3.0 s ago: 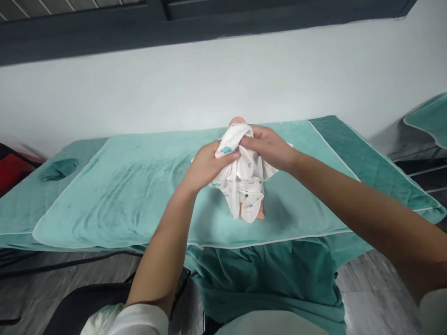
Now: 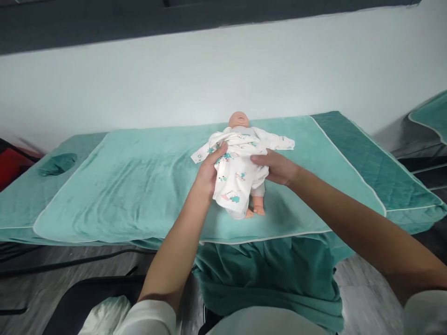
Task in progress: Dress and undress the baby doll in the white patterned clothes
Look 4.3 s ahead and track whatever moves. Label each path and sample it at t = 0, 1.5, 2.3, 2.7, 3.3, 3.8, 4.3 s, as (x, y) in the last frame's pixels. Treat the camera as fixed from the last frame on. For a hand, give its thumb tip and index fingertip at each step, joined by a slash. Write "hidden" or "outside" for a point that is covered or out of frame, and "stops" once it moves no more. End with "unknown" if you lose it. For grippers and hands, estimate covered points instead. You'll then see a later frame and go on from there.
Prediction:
white patterned baby pants: (237, 173) (249, 187) (257, 225) (257, 214) (255, 194) (261, 182) (262, 173)
left hand: (232, 144)/(239, 144) (248, 165)/(250, 159) (255, 212)/(255, 202) (256, 201)/(253, 191) (261, 180)/(257, 177) (264, 173)/(262, 167) (256, 161)/(259, 156)
right hand: (248, 156)/(235, 155) (255, 161)/(246, 163) (263, 205)/(262, 205) (260, 191)/(261, 190) (264, 180)/(267, 176) unknown

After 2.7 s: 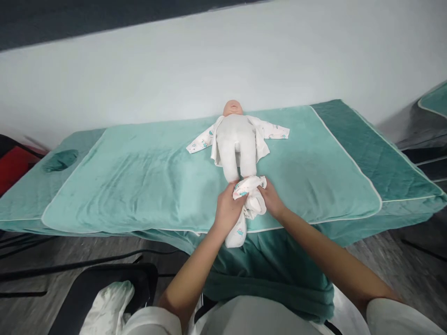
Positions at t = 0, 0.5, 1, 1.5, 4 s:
white patterned baby pants: (248, 205) (247, 186) (252, 176) (254, 167) (243, 168)
left hand: (247, 192)/(245, 183) (251, 172)/(248, 169) (254, 164)/(254, 158) (248, 152)/(251, 147) (231, 156)/(230, 153)
right hand: (251, 182)/(254, 182) (256, 172)/(260, 168) unknown

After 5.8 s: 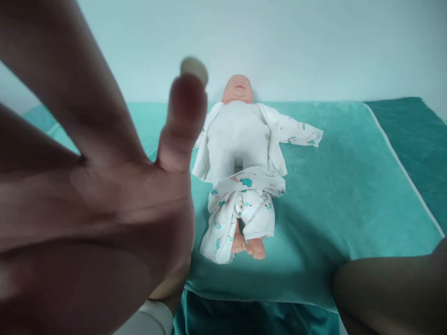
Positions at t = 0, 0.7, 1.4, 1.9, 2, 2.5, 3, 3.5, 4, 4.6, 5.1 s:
white patterned baby pants: (242, 207) (242, 207) (237, 216) (236, 205) (235, 209) (235, 201) (236, 212) (236, 207) (246, 218) (244, 228) (243, 224)

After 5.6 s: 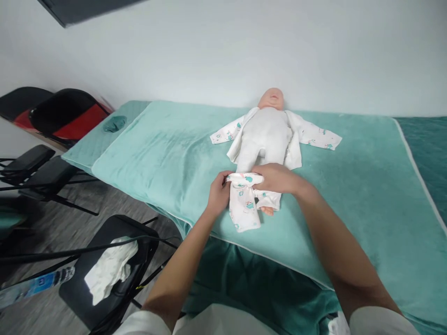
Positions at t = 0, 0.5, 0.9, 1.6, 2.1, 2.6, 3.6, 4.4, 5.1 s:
white patterned baby pants: (249, 197) (252, 184) (252, 178) (258, 183) (260, 179) (257, 172) (260, 169) (257, 169) (256, 173)
left hand: (231, 181)/(233, 175) (235, 161)/(239, 156) (238, 156)/(242, 149) (233, 156)/(238, 159) (242, 163)/(241, 166) (241, 136)/(239, 139) (243, 134)/(244, 134) (231, 130)/(227, 137) (247, 141)/(249, 139)
right hand: (253, 186)/(254, 182) (258, 171)/(259, 169) (258, 167)/(260, 165) (275, 167)/(271, 166) (282, 147)/(283, 148) (281, 154)/(285, 156) (286, 134)/(288, 139) (275, 139)/(284, 148) (270, 137)/(273, 142)

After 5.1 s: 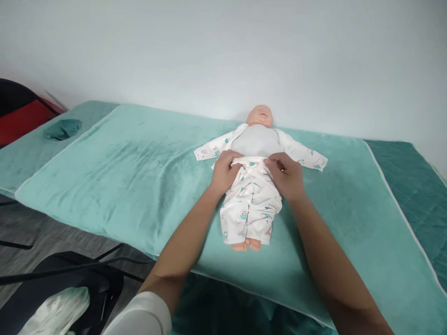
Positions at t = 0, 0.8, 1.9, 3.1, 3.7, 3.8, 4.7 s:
white patterned baby shirt: (286, 145) (286, 145) (286, 145) (286, 145) (287, 149) (286, 153) (292, 164)
left hand: (240, 162)/(242, 160) (228, 160)/(232, 158) (236, 155)/(238, 145) (238, 147)/(240, 151) (229, 152)/(231, 145) (224, 151)/(225, 145) (206, 157)/(201, 153)
right hand: (267, 161)/(269, 165) (276, 166)/(281, 168) (279, 154)/(281, 157) (277, 155)/(280, 165) (282, 172)/(280, 174) (291, 160)/(291, 161) (304, 164)/(308, 163)

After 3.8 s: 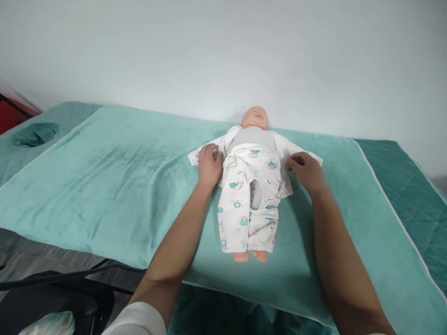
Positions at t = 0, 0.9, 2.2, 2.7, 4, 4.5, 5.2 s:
white patterned baby shirt: (283, 154) (290, 167) (289, 150) stops
left hand: (219, 154)/(220, 149) (201, 161)/(195, 158) (246, 141)/(245, 144) (254, 144)/(247, 148) (236, 144)/(231, 154) (235, 145)/(233, 150) (235, 143)/(237, 149)
right hand: (288, 162)/(288, 163) (301, 166)/(304, 164) (263, 148)/(266, 146) (258, 132)/(268, 145) (276, 158)/(276, 164) (274, 164)/(275, 164) (274, 166)/(276, 169)

